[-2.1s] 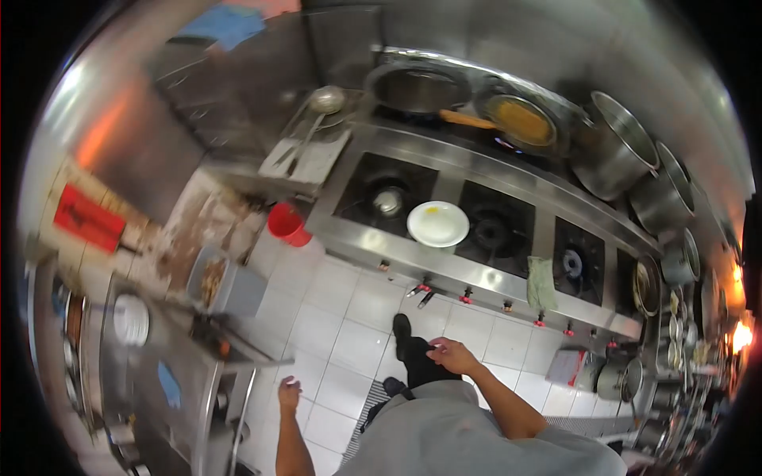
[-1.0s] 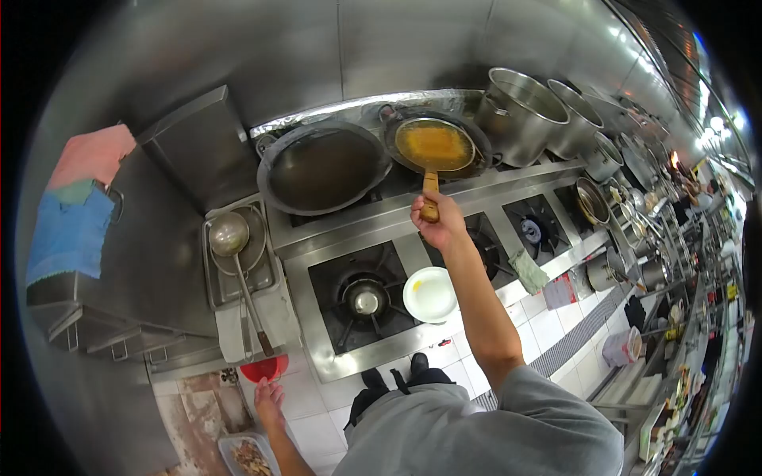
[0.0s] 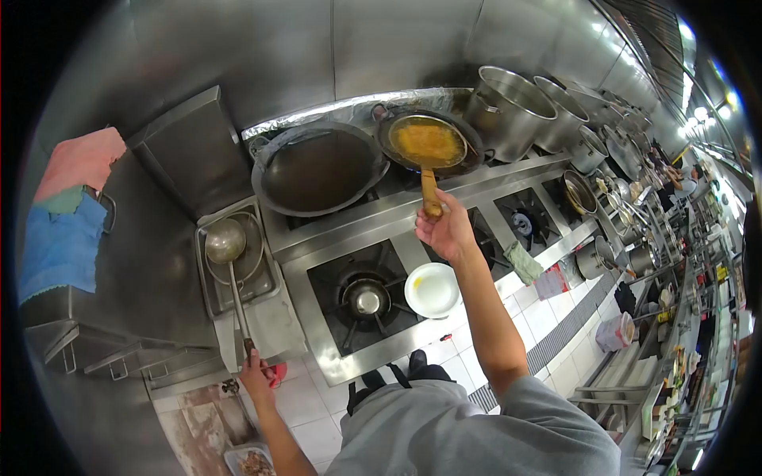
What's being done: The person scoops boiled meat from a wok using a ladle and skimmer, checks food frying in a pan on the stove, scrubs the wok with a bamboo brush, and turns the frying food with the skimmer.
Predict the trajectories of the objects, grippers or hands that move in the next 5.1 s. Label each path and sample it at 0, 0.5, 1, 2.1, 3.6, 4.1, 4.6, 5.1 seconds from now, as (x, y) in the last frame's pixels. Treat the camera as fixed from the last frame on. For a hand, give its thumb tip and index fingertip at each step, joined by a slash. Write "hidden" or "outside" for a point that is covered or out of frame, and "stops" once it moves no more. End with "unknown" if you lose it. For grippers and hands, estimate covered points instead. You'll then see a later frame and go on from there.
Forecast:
wire mesh skimmer: (237, 269) (237, 269) (237, 269) (284, 137) (450, 110) (454, 118) (451, 119) (451, 135)
batch of golden fried rolls: (427, 142) (426, 142) (426, 142) (426, 142) (447, 136) (447, 138) (447, 138) (439, 139)
left hand: (252, 351)/(257, 355) (227, 364)/(223, 368) (252, 350)/(236, 348) (308, 322)/(286, 293) (437, 202)/(429, 202) (427, 199)/(419, 200) (425, 195)/(418, 194) (417, 187)/(412, 189)
right hand: (440, 193)/(428, 204) (447, 244)/(423, 256) (357, 368)/(359, 362) (277, 280)/(271, 288) (527, 143)/(526, 139) (530, 142)/(530, 141) (530, 140)/(531, 139) (521, 157)/(521, 159)

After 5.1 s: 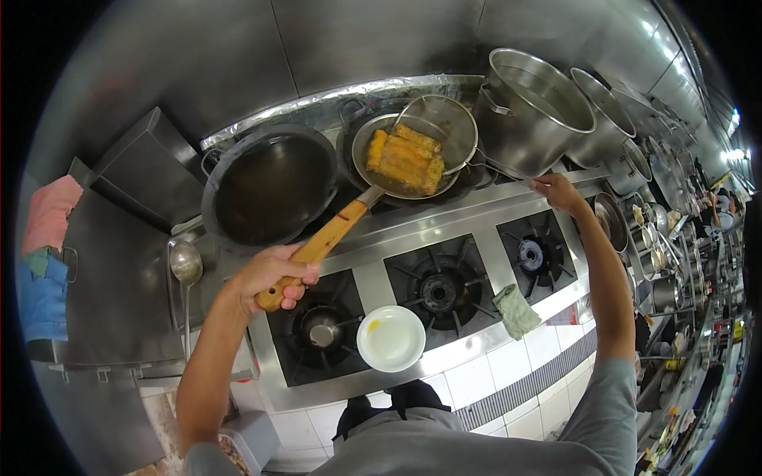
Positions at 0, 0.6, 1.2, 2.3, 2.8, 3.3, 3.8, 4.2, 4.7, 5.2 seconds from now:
wire mesh skimmer: (446, 139) (450, 134) (453, 133) (455, 129) (455, 119) (434, 108) (426, 119) (430, 128) (426, 126) (417, 141)
batch of golden fried rolls: (405, 158) (408, 155) (405, 155) (400, 157) (400, 159) (400, 157) (391, 160) (388, 161) (384, 166) (379, 171)
left hand: (316, 267)/(322, 260) (317, 264)/(322, 257) (314, 266)/(318, 258) (309, 257)/(312, 255) (311, 254)/(315, 251) (320, 255)/(319, 255) (326, 250)/(328, 247) (329, 251)/(330, 251) (327, 252)/(325, 251) (325, 245)/(323, 246)
right hand: (532, 185)/(534, 186) (536, 185)/(541, 183) (536, 185)/(540, 187) (530, 177)/(533, 187) (530, 174)/(533, 186) (527, 158)/(538, 161) (528, 172)/(540, 175) (539, 170)/(549, 171) (543, 160)/(551, 157) (539, 173)/(551, 170)

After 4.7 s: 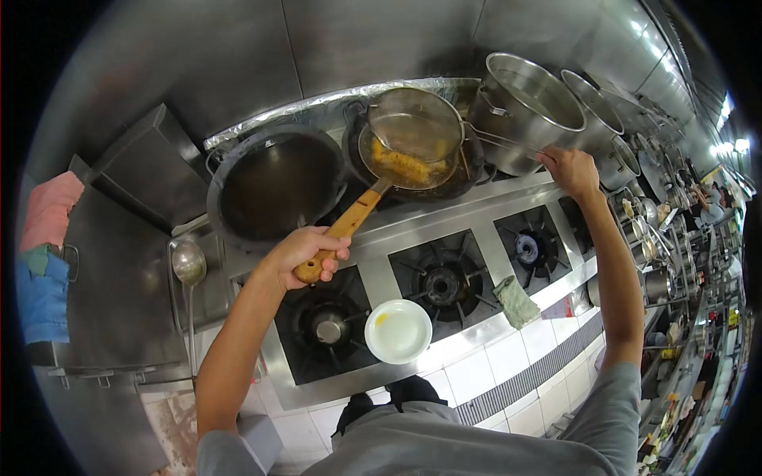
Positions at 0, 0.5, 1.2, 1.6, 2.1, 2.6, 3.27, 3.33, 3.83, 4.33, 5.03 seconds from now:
wire mesh skimmer: (426, 126) (419, 140) (445, 114) (413, 138) (411, 150) (422, 152) stops
batch of golden fried rolls: (406, 159) (401, 164) (413, 155) (416, 168) (435, 154) (449, 169) hidden hidden hidden hidden hidden
left hand: (349, 241)/(345, 240) (347, 234)/(343, 236) (357, 239)/(358, 241) (368, 244)/(369, 246) (360, 242)/(374, 252) (320, 255)/(355, 277) (421, 423)/(420, 420) (491, 450)/(498, 427) (517, 445)/(532, 430) (501, 407)/(496, 400) (594, 375)/(591, 367)
right hand: (541, 156)/(547, 153) (537, 168)/(548, 165) (540, 181)/(550, 184) (455, 221)/(450, 225) (435, 231)/(425, 238) (466, 374)/(471, 364) (482, 467)/(472, 468) (485, 475)/(474, 475) outside outside (554, 466)/(545, 470)

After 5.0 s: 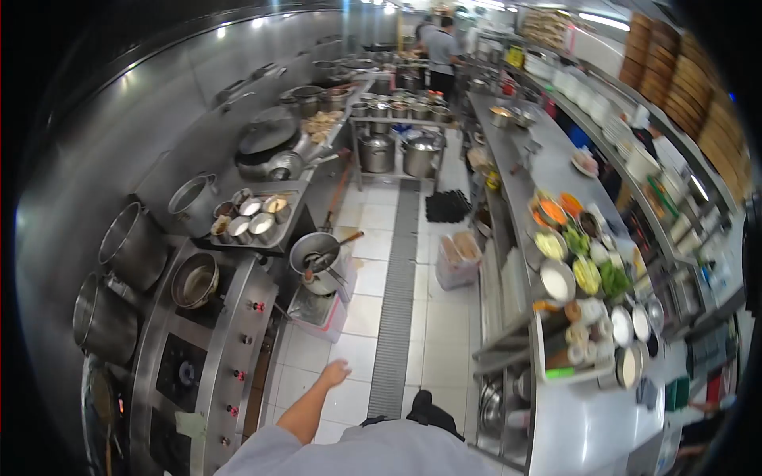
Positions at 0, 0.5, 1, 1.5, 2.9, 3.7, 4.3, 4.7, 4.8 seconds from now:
long dark steel ladle: (304, 165) (304, 165) hidden hidden (297, 153) (288, 102) (279, 103) (257, 102) (258, 103)
left hand: (350, 373)/(345, 367) (340, 388)/(337, 387) (405, 207)/(406, 204) (418, 179)/(417, 180) (383, 157)/(378, 163) (380, 213)/(380, 214) (395, 196)/(397, 202) (393, 190)/(395, 198) (391, 189)/(391, 197)
right hand: (471, 451)/(471, 458) (458, 331)/(458, 337) (469, 298)/(468, 308) (464, 251)/(465, 257) (326, 149)/(329, 152) (313, 111)/(313, 113) (288, 99)/(289, 100) (262, 97)/(263, 98) (261, 102)/(262, 102)

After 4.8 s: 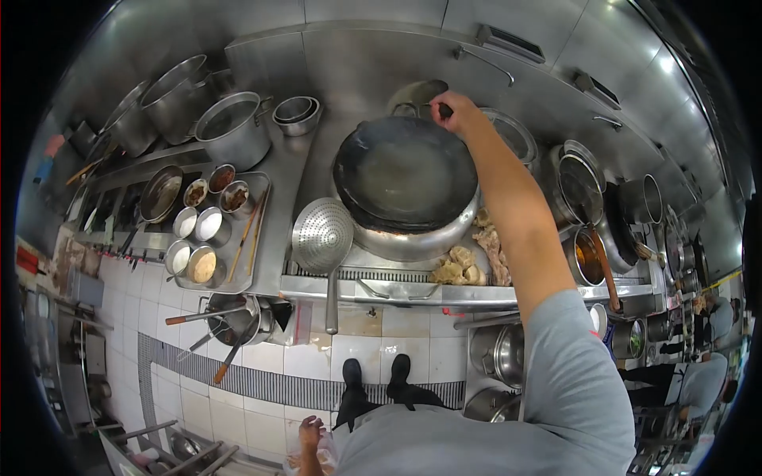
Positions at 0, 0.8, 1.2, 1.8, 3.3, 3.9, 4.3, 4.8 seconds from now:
long dark steel ladle: (432, 95) (435, 162) (397, 162) (431, 79) (412, 96) (443, 80) (440, 169) (394, 183)
left hand: (319, 421)/(316, 417) (304, 407)/(304, 404) (305, 404)/(305, 401) (324, 423)/(322, 420) (319, 427)/(319, 425) (322, 427)/(320, 425) (309, 404)/(309, 402) (313, 417)/(313, 414)
right hand: (431, 101)/(437, 102) (462, 221)/(465, 218) (442, 175)/(437, 181) (429, 96)/(431, 97) (439, 105)/(435, 112) (470, 147)/(473, 142) (470, 245)/(474, 244) (455, 203)/(446, 209)

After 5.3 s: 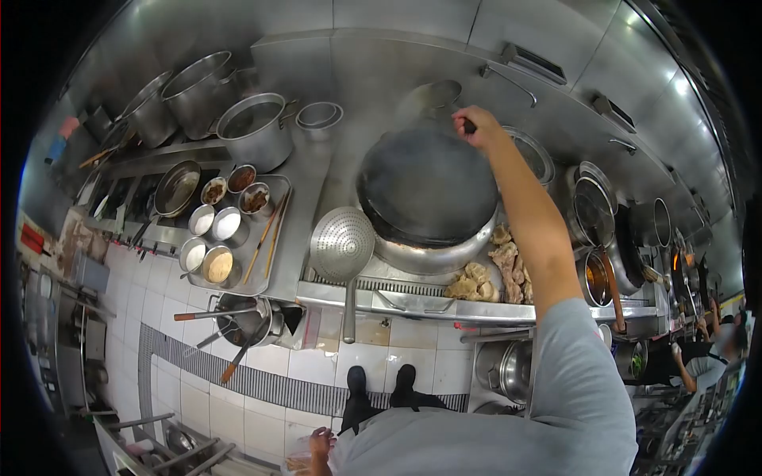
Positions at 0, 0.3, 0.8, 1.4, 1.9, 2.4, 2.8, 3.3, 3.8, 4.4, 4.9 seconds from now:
long dark steel ladle: (450, 99) (475, 97) (469, 200) (482, 211) (486, 213) (495, 210) (482, 210) (492, 206) (498, 205) (497, 202) (511, 193)
left hand: (328, 430)/(326, 428) (327, 430)/(324, 428) (311, 390)/(306, 383) (442, 263)/(447, 237) (449, 258)/(446, 234) (454, 261)/(449, 233) (449, 252)/(445, 240) (454, 247)/(452, 233) (457, 240)/(446, 243) (456, 231)/(445, 238) (462, 215)/(449, 226)
right hand: (453, 117)/(453, 118) (489, 152)/(494, 154) (500, 270)/(502, 273) (496, 287)/(499, 288) (507, 288)/(509, 289) (509, 293)/(512, 293) (503, 294)/(503, 293) (502, 301)/(502, 293) (504, 303)/(504, 291) (504, 301)/(504, 289) (516, 296)/(515, 287)

